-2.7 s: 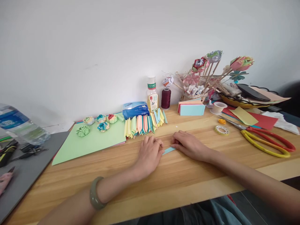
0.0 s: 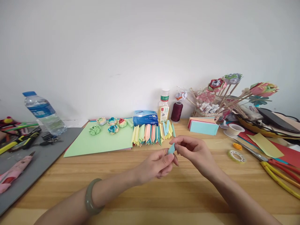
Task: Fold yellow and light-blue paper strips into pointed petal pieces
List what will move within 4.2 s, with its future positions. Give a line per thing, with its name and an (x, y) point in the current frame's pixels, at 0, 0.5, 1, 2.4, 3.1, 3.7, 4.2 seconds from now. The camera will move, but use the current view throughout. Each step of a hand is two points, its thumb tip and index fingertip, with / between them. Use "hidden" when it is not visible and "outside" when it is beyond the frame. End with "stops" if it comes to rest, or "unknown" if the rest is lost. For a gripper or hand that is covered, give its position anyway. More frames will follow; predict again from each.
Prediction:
light-blue folded paper strip: (171, 150) (172, 150) (171, 151) (179, 162) (183, 137) (168, 127) (174, 133)
left hand: (176, 153)/(176, 164) (174, 151)/(174, 163) (173, 153)/(176, 163) (177, 163)/(174, 175) (158, 148)/(159, 158) (165, 143)/(169, 141) (172, 148)/(177, 146)
right hand: (173, 144)/(170, 145) (177, 140)/(172, 141) (173, 147)/(170, 151) (205, 143)/(198, 147) (186, 135)/(185, 146) (167, 121)/(167, 118) (197, 124)/(195, 121)

